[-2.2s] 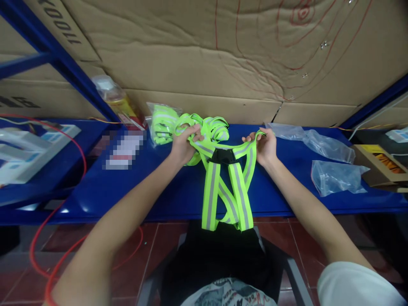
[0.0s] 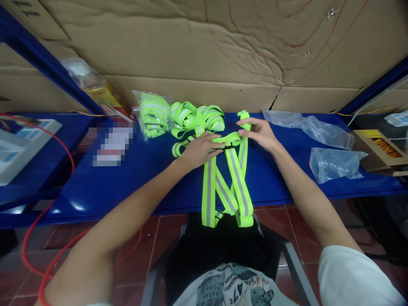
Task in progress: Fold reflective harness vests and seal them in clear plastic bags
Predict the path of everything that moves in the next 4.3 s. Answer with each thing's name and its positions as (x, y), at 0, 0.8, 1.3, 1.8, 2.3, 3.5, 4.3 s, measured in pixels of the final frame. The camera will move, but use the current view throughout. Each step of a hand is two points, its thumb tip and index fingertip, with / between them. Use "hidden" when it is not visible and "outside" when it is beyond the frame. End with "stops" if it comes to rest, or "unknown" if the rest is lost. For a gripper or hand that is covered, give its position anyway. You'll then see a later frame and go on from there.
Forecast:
left hand: (220, 150)/(225, 146) (227, 153)/(229, 152) (228, 148)/(215, 150) (218, 139)/(220, 135) (219, 144)/(221, 136) (221, 141)/(220, 135) (215, 142)/(221, 133)
right hand: (239, 134)/(239, 127) (229, 145)/(227, 132) (226, 145)/(224, 141) (227, 144)/(238, 145) (230, 147)/(232, 144) (232, 145)/(238, 140) (228, 144)/(230, 133)

